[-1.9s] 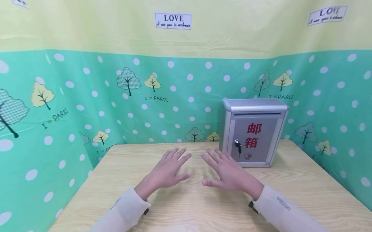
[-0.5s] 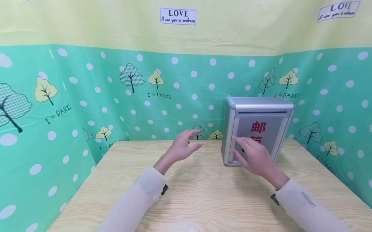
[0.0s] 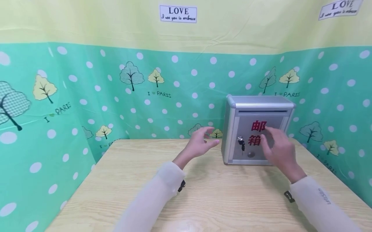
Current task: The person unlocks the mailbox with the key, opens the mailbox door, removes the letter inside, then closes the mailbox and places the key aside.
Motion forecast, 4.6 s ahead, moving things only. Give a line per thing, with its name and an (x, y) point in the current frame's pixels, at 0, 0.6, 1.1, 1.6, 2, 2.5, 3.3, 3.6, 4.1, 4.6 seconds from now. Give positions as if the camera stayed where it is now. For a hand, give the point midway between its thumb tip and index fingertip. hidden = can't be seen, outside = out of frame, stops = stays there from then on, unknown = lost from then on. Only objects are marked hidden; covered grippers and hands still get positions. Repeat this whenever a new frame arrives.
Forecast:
silver metal mailbox: (257, 131) (257, 131) (258, 131) (258, 131) (258, 132) (258, 130) (242, 125) (233, 125) (215, 126) (203, 126)
black-headed keys: (241, 142) (241, 142) (241, 142) (241, 142) (241, 142) (240, 142) (225, 137) (216, 137) (199, 137) (188, 137)
left hand: (215, 134) (227, 133) (231, 134) (231, 135) (231, 134) (230, 133) (214, 128) (206, 128) (188, 129) (177, 129)
right hand: (263, 132) (286, 128) (283, 131) (283, 133) (283, 134) (283, 134) (267, 129) (257, 129) (237, 128) (225, 128)

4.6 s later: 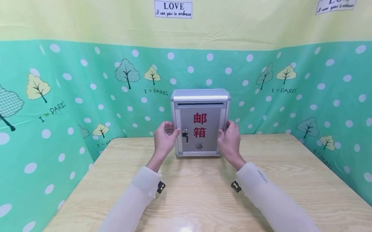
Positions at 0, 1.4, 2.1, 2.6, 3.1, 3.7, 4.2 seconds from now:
right hand: (222, 125) (220, 128) (197, 129) (180, 137) (178, 139) stops

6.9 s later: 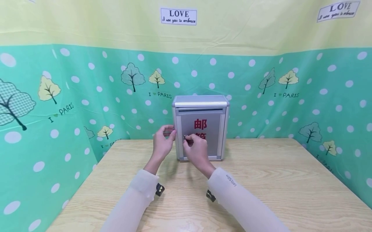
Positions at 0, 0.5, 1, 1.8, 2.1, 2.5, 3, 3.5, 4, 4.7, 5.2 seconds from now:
black-headed keys: (188, 140) (189, 142) (190, 145) (192, 149) (195, 151) (199, 154) (207, 159) (220, 163) (230, 164) (240, 164) (240, 164)
right hand: (182, 141) (183, 142) (185, 146) (191, 153) (194, 155) (197, 158) (206, 161) (219, 164) (229, 164) (237, 164) (238, 164)

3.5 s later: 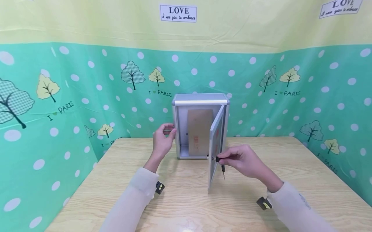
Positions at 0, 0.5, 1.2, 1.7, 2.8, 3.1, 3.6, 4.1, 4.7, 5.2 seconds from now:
black-headed keys: (220, 162) (230, 163) (239, 163) stops
left hand: (172, 127) (172, 128) (172, 128) (177, 127) (190, 131) (191, 134) stops
right hand: (218, 162) (229, 163) (237, 162) stops

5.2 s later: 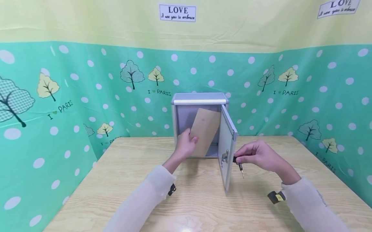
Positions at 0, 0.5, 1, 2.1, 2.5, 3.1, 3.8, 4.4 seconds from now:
brown paper envelope: (203, 132) (195, 135) (187, 135) (156, 122) (153, 124) (155, 135) (156, 144) (155, 151)
left hand: (192, 133) (185, 139) (176, 137) (147, 124) (144, 126) (148, 136) (148, 145) (148, 149)

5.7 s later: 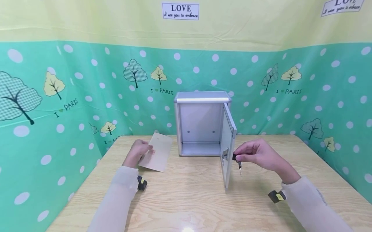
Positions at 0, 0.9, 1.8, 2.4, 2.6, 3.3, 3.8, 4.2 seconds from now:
black-headed keys: (237, 160) (236, 160) (237, 160) (236, 160) (236, 160) (232, 160) (224, 159) (217, 158)
brown paper envelope: (158, 152) (159, 155) (165, 162) stops
left hand: (146, 147) (146, 146) (170, 132) (173, 132) stops
right hand: (236, 158) (236, 159) (236, 159) (235, 159) (235, 159) (231, 159) (223, 159) (216, 157)

